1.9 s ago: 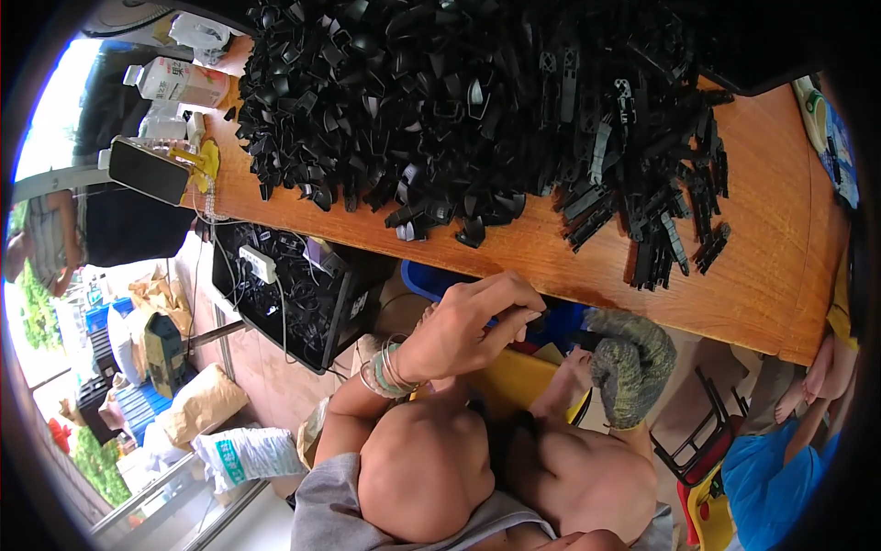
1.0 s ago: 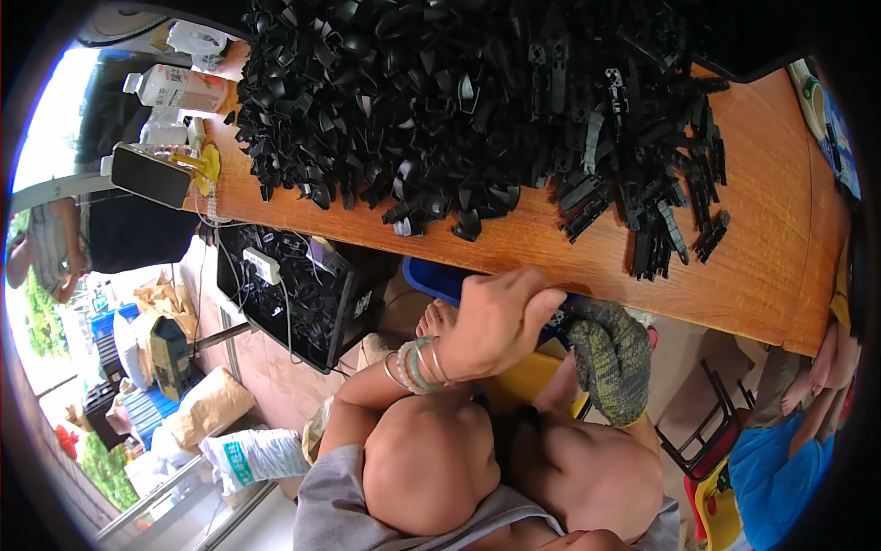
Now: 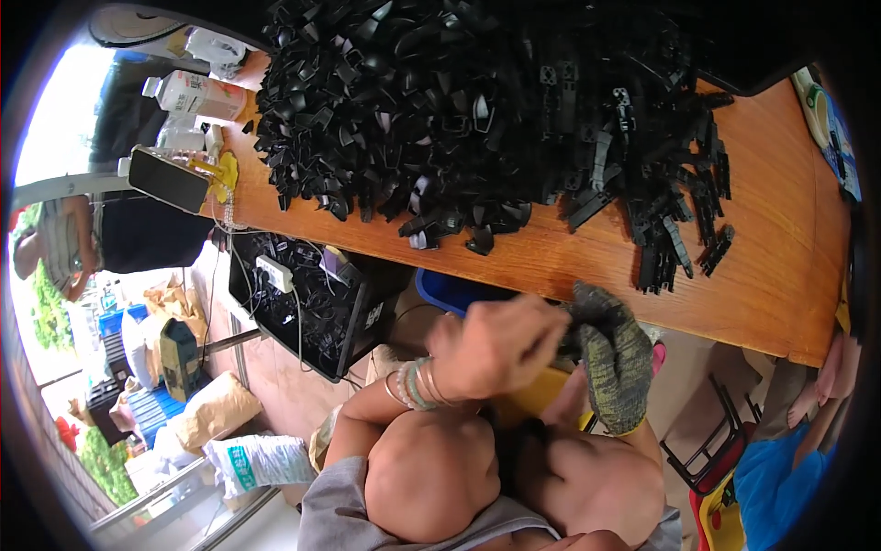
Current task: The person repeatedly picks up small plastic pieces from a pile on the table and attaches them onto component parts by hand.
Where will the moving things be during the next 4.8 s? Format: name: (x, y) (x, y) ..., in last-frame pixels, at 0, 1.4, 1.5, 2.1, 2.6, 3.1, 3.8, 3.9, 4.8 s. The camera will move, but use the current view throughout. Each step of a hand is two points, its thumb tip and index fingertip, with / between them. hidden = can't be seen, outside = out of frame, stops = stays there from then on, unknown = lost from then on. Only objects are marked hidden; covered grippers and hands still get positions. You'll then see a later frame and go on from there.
small black plastic cap: (479, 241) (489, 256) (489, 271) (538, 291) (546, 297) hidden hidden hidden hidden
long black plastic strip: (592, 209) (592, 209) (592, 209) (592, 209) (592, 209) (592, 209) (591, 228) (612, 263) (568, 313)
left hand: (544, 326)/(553, 317) (494, 258)/(487, 241) (497, 269)/(485, 253) (530, 297)/(546, 288) (540, 300)/(540, 310) (558, 281)/(553, 306) (575, 253)/(562, 234) (600, 283)/(591, 259) (522, 301)/(537, 292)
right hand: (583, 332)/(586, 288) (585, 327)/(584, 282) (582, 328)/(582, 281) (597, 332)/(584, 299) (588, 322)/(577, 303) (579, 333)/(575, 311) (597, 331)/(592, 302) (617, 324)/(615, 296) (589, 325)/(577, 308)

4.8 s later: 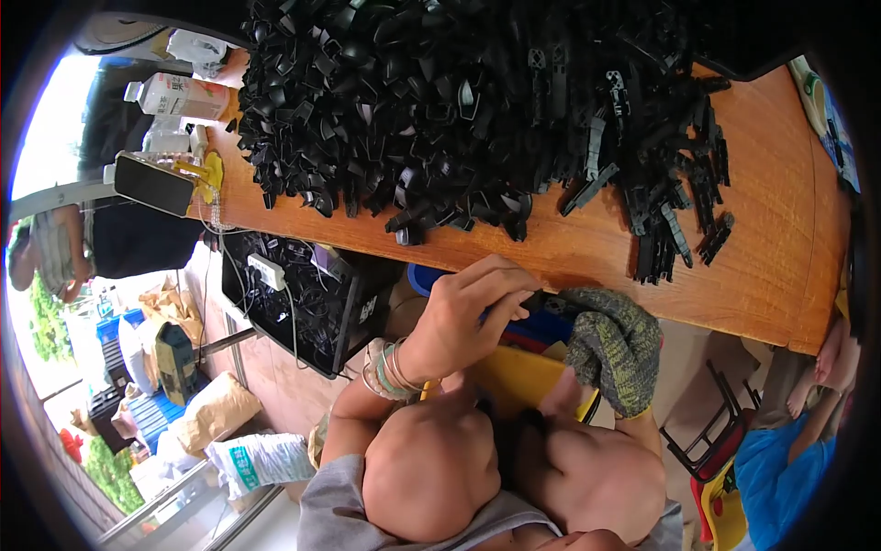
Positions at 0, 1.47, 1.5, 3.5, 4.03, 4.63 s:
long black plastic strip: (589, 189) (585, 321) (587, 331) (574, 309) (574, 308) (589, 322)
left hand: (514, 294)/(529, 284) (574, 322)/(579, 302) (577, 340)/(584, 318) (542, 290)/(562, 282) (551, 292)/(566, 286) (582, 289)/(576, 304)
right hand: (584, 317)/(572, 299) (598, 320)/(604, 278) (595, 320)/(600, 279) (583, 335)/(585, 309) (594, 317)/(587, 295) (586, 325)/(583, 306)

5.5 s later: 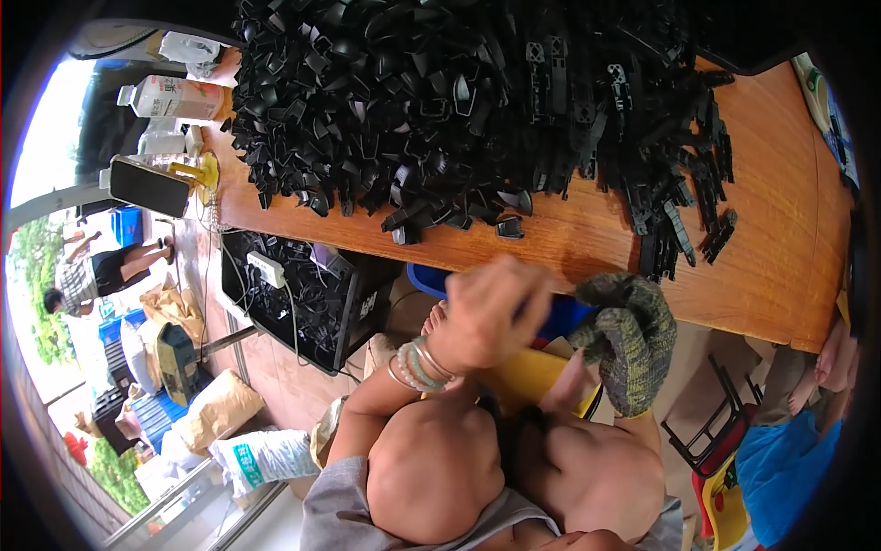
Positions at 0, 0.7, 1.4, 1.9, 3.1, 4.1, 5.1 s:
long black plastic strip: (589, 300) (579, 305) (595, 328) hidden hidden hidden hidden
long black plastic strip: hidden hidden hidden hidden (593, 291) (580, 285) (566, 308)
small black plastic cap: hidden hidden hidden hidden hidden (504, 223) (540, 299)
left hand: (546, 282)/(549, 269) (547, 293)/(559, 285) (587, 301)/(583, 307) (637, 240)/(647, 209) (555, 318)/(583, 295) (499, 237)/(496, 216) (531, 291)/(546, 284)
right hand: (609, 310)/(604, 276) (593, 332)/(588, 307) (593, 334)/(585, 319) (607, 330)/(605, 311) (610, 303)/(601, 277) (608, 300)/(595, 266) (598, 313)/(585, 287)

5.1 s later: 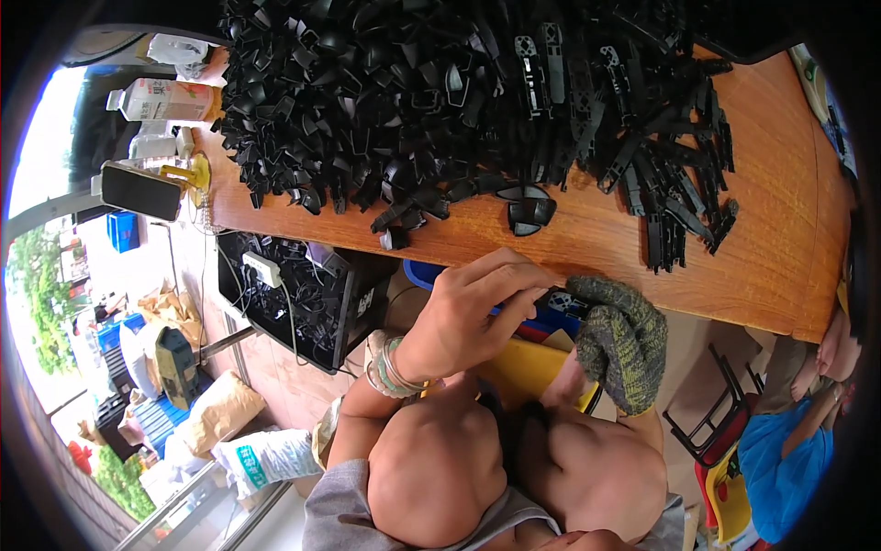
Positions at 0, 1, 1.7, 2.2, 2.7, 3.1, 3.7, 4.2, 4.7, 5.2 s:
long black plastic strip: (566, 302) (587, 315) hidden hidden hidden hidden hidden hidden hidden hidden
long black plastic strip: hidden hidden (616, 325) (569, 296) (571, 290) (575, 292) (571, 301) (582, 300) (580, 309) hidden
small black plastic cap: (524, 220) (524, 220) (524, 220) (532, 231) (521, 240) (517, 251) (546, 274) (555, 285) hidden hidden
left hand: (530, 285)/(545, 278) (592, 279)/(570, 296) (586, 325)/(576, 307) (527, 247)/(528, 230) (517, 254)/(520, 243) (506, 254)/(514, 239) (548, 274)/(540, 282) (542, 284)/(531, 291) (574, 279)/(564, 299) (579, 160)/(559, 156)
right hand: (599, 307)/(585, 280) (596, 316)/(583, 299) (596, 324)/(627, 262) (584, 309)/(581, 282) (595, 303)/(584, 277) (594, 308)/(586, 279) (591, 316)/(584, 286) (601, 317)/(594, 286) (583, 323)/(578, 299) (567, 335)/(565, 298)

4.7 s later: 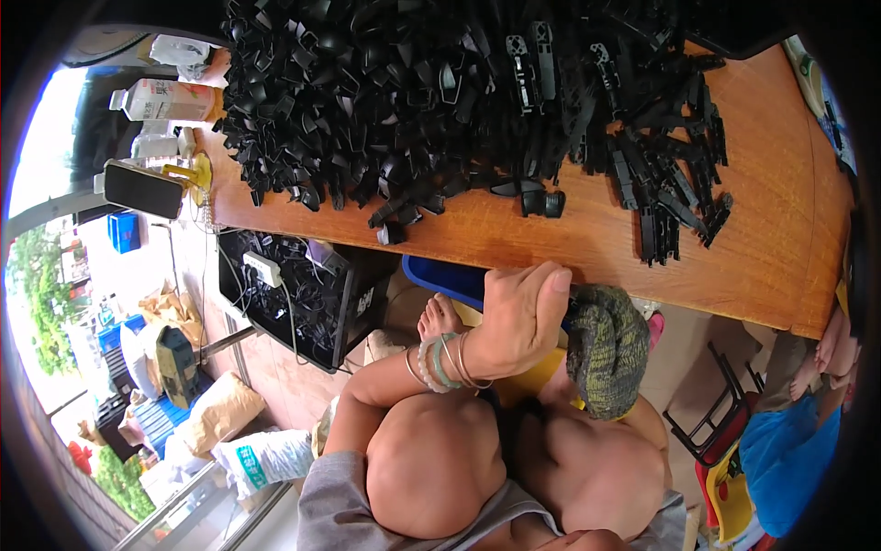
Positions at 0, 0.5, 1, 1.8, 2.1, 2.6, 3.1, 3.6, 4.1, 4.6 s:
long black plastic strip: hidden hidden (600, 297) (581, 293) (578, 289) (579, 285) (573, 296) (563, 303) hidden hidden
small black plastic cap: hidden hidden hidden (530, 204) (532, 212) (522, 229) (548, 289) (548, 297) hidden hidden
small black plastic cap: (533, 201) (533, 201) (533, 201) (549, 219) (559, 230) stops
left hand: (563, 273)/(554, 293) (566, 156)/(546, 152) (549, 296)/(562, 288) (517, 210)/(525, 192) (521, 212)/(527, 196) (505, 226)/(495, 214) (535, 282)/(543, 270) (550, 278)/(545, 279) (570, 218)/(554, 217) (568, 300)/(577, 294)
right hand: (574, 317)/(569, 293) (559, 329)/(556, 293) (611, 288)/(592, 257) (596, 297)/(578, 270) (596, 295)/(580, 265) (602, 289)/(587, 260) (602, 299)/(590, 275) (579, 314)/(568, 301) (565, 330)/(562, 297) (610, 286)/(602, 249)

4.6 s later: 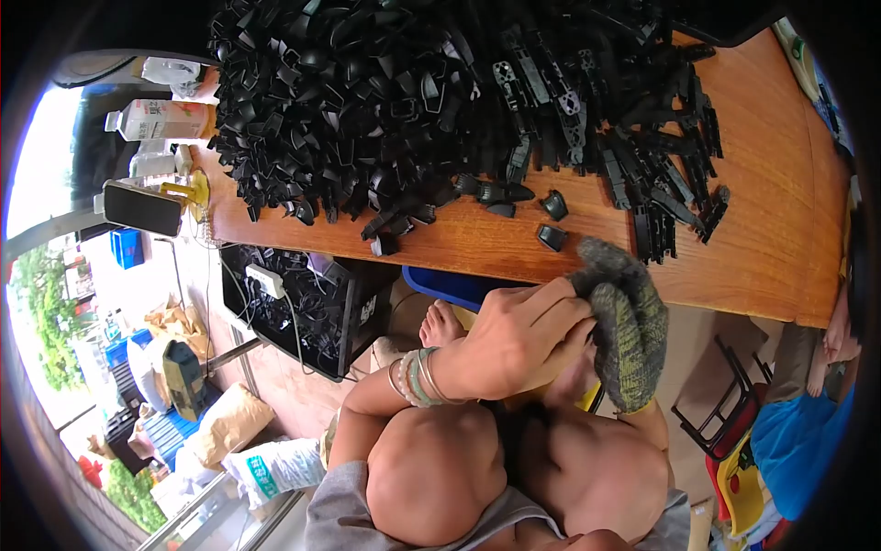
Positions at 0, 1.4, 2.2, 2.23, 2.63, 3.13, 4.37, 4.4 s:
long black plastic strip: (585, 292) (563, 311) hidden hidden hidden hidden hidden hidden
long black plastic strip: (569, 116) (569, 116) (591, 91) (580, 129) (600, 274) (594, 278) hidden hidden
small black plastic cap: (553, 205) (553, 205) (553, 209) (553, 209) (553, 211) (555, 247) hidden hidden
left hand: (560, 304)/(568, 298) (562, 276)/(547, 291) (564, 144)/(540, 149) (564, 177)/(545, 173) (540, 229)/(563, 198) (548, 245)/(554, 237) (552, 175)/(531, 175) (552, 174)/(532, 174)
right hand: (601, 289)/(593, 251) (569, 320)/(559, 309) (591, 310)/(585, 278) (600, 305)/(591, 272) (627, 283)/(616, 253) (608, 299)/(605, 265) (570, 334)/(572, 293) (573, 329)/(574, 292)

